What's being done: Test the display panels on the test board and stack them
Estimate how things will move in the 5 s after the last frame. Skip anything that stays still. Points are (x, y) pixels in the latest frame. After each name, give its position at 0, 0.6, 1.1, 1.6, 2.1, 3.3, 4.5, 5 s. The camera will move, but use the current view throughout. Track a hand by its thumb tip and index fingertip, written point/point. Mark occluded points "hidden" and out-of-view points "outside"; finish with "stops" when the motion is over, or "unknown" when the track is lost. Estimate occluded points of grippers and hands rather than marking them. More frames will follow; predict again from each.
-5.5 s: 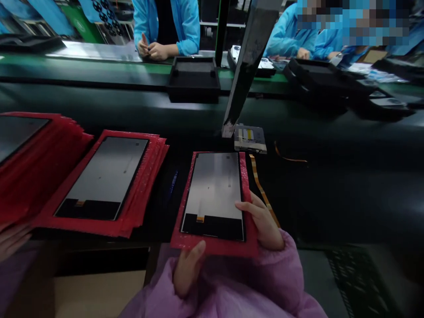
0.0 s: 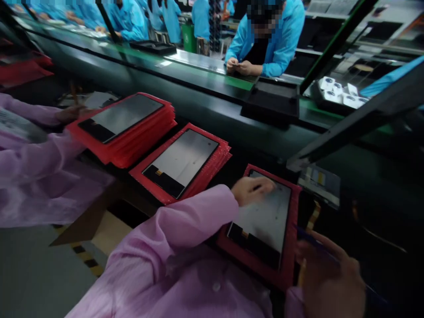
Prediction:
blue pen-like tool: hidden (282, 256) (285, 256) (283, 254) (301, 255) (315, 256) outside (293, 299)
left hand: (272, 187)/(276, 188) (256, 178)/(259, 180) (256, 181)/(259, 182) (255, 181)/(259, 182) (268, 194)/(277, 194) (279, 231)/(293, 224) (265, 311)/(252, 307) outside/(258, 307)

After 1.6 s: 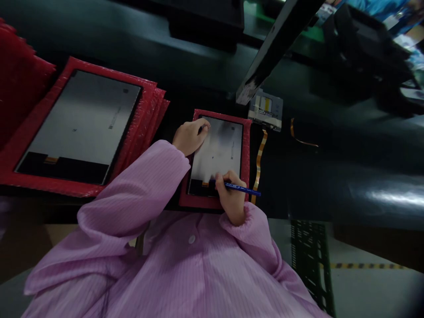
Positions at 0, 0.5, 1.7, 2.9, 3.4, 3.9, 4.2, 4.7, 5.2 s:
blue pen-like tool: (238, 188) (252, 183) (262, 180) (245, 237) (246, 220) (248, 205) (248, 197) (238, 188) (236, 188)
left hand: (205, 127)/(210, 128) (218, 138)/(227, 134) (229, 172)/(242, 160) (224, 242)/(218, 238) (226, 252)/(223, 234) (186, 214)/(200, 195) (182, 186)/(182, 173) (187, 187)/(185, 178) (187, 187)/(185, 179)
right hand: (218, 175)/(222, 187) (238, 170)/(236, 174) (232, 179)/(227, 164) (217, 232)/(203, 215) unknown

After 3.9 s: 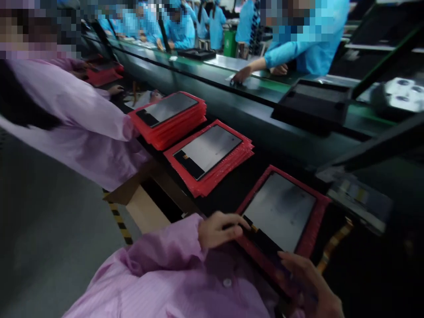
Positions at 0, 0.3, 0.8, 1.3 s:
blue pen-like tool: (300, 278) (304, 269) (291, 255) (288, 254)
left hand: (243, 230)/(250, 231) (237, 213)/(240, 205) (240, 217)/(239, 210) (239, 217)/(239, 211)

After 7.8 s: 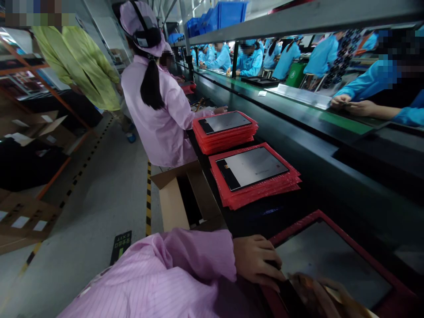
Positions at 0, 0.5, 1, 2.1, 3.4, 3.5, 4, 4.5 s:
left hand: (281, 300)/(283, 280) (281, 299)/(282, 280) (279, 304)/(283, 279) (280, 290)/(283, 280) outside/(293, 290) outside/(290, 291) outside/(286, 296) outside/(299, 302)

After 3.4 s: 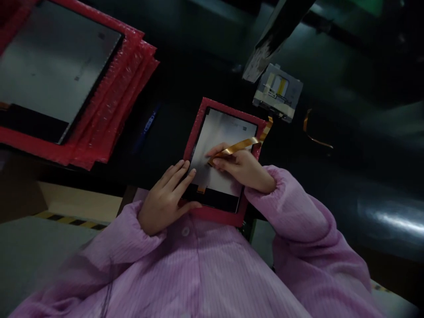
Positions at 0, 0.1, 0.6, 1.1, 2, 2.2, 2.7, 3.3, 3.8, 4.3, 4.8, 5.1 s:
long gold ribbon cable: (246, 143) (250, 139) (342, 97) (262, 143) (248, 151) stops
left hand: (202, 204)/(197, 171) (201, 206)/(196, 174) (201, 221)/(196, 178) (202, 200)/(204, 173) (206, 205)/(209, 189) stops
right hand: (214, 160)/(209, 156) (222, 158)/(217, 152) (282, 126)/(281, 116) (229, 167)/(228, 160) (215, 178)/(212, 178) (215, 180)/(211, 180) (214, 183)/(209, 185) stops

